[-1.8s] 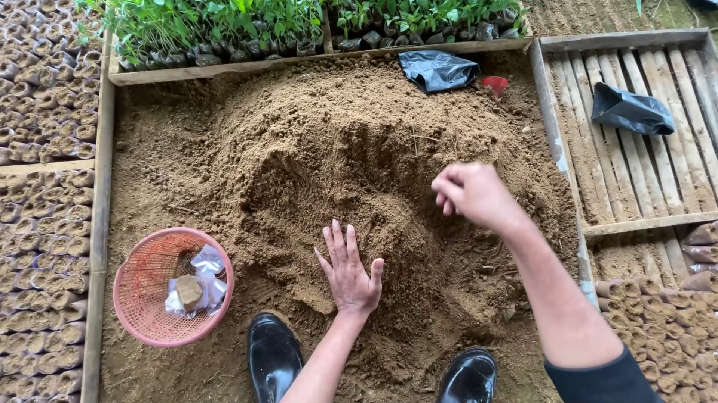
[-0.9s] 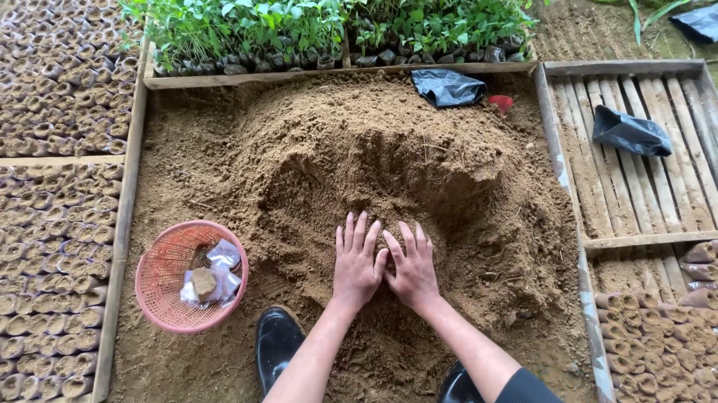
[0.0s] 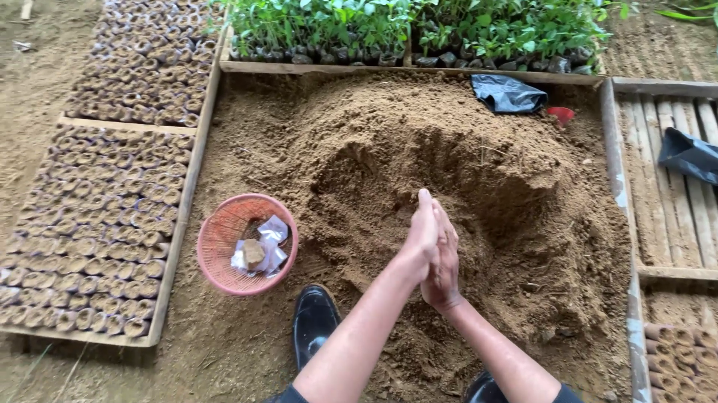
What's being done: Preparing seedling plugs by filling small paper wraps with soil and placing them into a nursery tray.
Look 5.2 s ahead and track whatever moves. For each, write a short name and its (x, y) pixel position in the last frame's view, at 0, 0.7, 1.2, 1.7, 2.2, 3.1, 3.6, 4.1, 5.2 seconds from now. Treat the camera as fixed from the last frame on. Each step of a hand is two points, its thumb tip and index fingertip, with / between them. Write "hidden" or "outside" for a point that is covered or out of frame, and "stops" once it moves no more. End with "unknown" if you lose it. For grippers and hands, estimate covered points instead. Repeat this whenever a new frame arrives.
small translucent seedling wrap: hidden hidden hidden hidden hidden hidden (259, 220) (400, 228) (446, 232)
left hand: (437, 205)/(436, 221) (451, 195)/(447, 203) (266, 195)/(267, 194) (273, 255)/(269, 239) (271, 234)/(264, 223) (251, 224)/(256, 219) (259, 215)/(260, 228) (394, 228)/(396, 235) (440, 236)/(443, 240)
right hand: (422, 245)/(437, 214) (412, 255)/(421, 222) (411, 250)/(417, 218) (412, 249)/(417, 219) (413, 250)/(419, 220) (415, 249)/(420, 218) (414, 249)/(419, 216) (423, 245)/(426, 217) (453, 234)/(454, 225)

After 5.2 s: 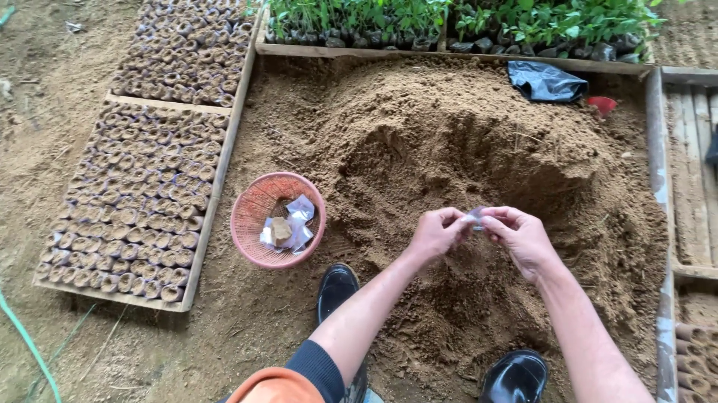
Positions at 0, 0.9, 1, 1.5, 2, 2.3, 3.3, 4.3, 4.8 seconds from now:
small translucent seedling wrap: (475, 218) (475, 217) (473, 221) (469, 218) (466, 211) (445, 183) hidden hidden hidden
left hand: (468, 222)/(471, 226) (476, 204)/(462, 191) (478, 212)/(464, 193) (474, 210)/(461, 191) (470, 205)/(464, 184) (439, 169)/(428, 144) (479, 253)/(467, 252) (464, 257)/(470, 244) (471, 252)/(472, 244)
right hand: (482, 220)/(483, 211) (483, 217)/(484, 217) (482, 221)/(483, 222) (474, 219)/(475, 222) (457, 234)/(463, 210) (438, 257)/(464, 200) (478, 227)/(469, 205) (490, 245)/(477, 212) (487, 236)/(468, 213)

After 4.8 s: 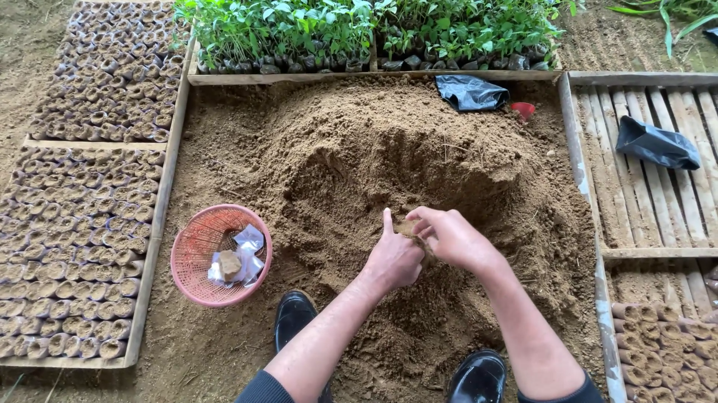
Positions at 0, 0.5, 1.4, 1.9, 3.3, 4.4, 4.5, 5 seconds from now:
right hand: (427, 246)/(408, 226) (433, 258)/(422, 213) (429, 259)/(398, 228) (432, 264)/(425, 217) (443, 253)/(432, 230) (432, 267)/(429, 225) (436, 260)/(430, 234) (430, 255)/(406, 230)

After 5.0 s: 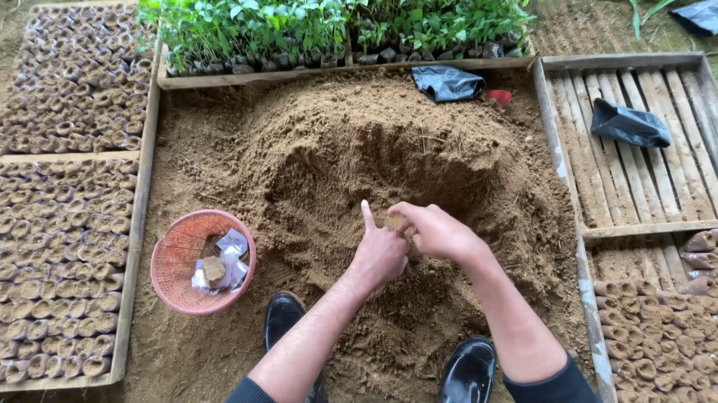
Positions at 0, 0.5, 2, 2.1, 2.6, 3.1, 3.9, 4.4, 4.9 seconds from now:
small translucent seedling wrap: hidden hidden hidden hidden hidden (392, 225) (416, 219) (411, 233) (352, 238)
left hand: (402, 251)/(405, 244) (406, 258)/(400, 253) (394, 258)/(392, 249) (395, 258)/(394, 250) (399, 250)/(396, 249) (380, 194)/(380, 198) (399, 198)/(424, 210) (400, 210)/(417, 221) (346, 220)/(355, 224)
right hand: (414, 248)/(390, 225) (415, 263)/(409, 212) (412, 247)/(404, 225) (411, 244)/(396, 218) (412, 236)/(386, 213) (402, 229)/(394, 218) (454, 214)/(440, 202) (437, 248)/(405, 228) (412, 267)/(404, 236)

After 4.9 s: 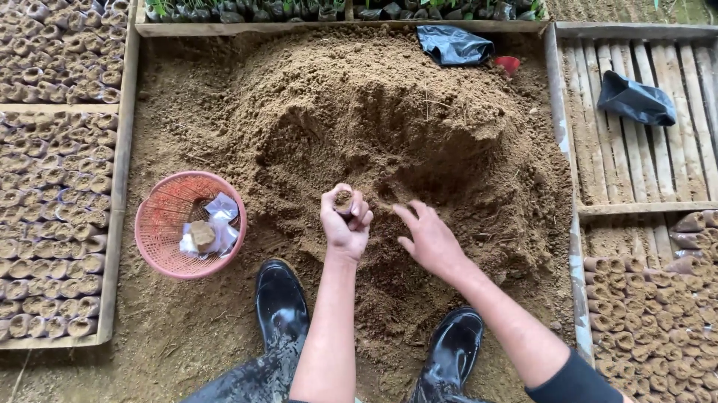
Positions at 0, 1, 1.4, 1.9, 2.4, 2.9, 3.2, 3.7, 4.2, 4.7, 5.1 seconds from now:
small translucent seedling wrap: (344, 205) (388, 208) (384, 208) (386, 209) (392, 207) (386, 208) (389, 207) (364, 207) (364, 206) (384, 205) (386, 202)
left hand: (338, 186)/(348, 191) (382, 190)/(397, 198) (372, 184)/(390, 201) (390, 182)/(394, 209) (390, 179)/(394, 206) (386, 181)/(393, 207) (383, 185)/(398, 202) (362, 186)/(376, 194) (360, 193)/(368, 202) (376, 190)/(387, 195) (379, 185)/(395, 192)
right hand: (404, 237)/(398, 205) (403, 206)/(388, 192) (400, 207)/(390, 201) (398, 208)/(393, 204) (413, 211)/(400, 203) (401, 213)/(394, 217) (419, 207)/(390, 210) (405, 214)/(393, 184) (416, 200)/(417, 184) (423, 184)/(413, 159) (413, 203)/(391, 175)

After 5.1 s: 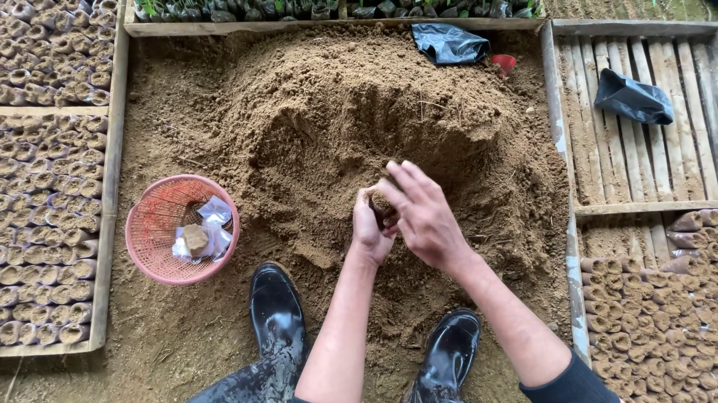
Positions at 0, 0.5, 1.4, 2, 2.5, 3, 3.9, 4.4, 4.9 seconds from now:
left hand: (373, 188)/(389, 194) (381, 191)/(388, 208) (385, 190)/(393, 204) (365, 190)/(378, 202) (371, 194)/(380, 208) (375, 195)/(383, 201) (372, 193)/(386, 201) (373, 194)/(388, 202) (369, 200)/(382, 206)
right hand: (408, 206)/(385, 179) (394, 217)/(385, 211) (405, 211)/(384, 206) (410, 209)/(399, 188) (419, 205)/(415, 191) (438, 178)/(414, 167) (381, 231)/(375, 199) (375, 228)/(373, 196) (375, 230)/(371, 201)

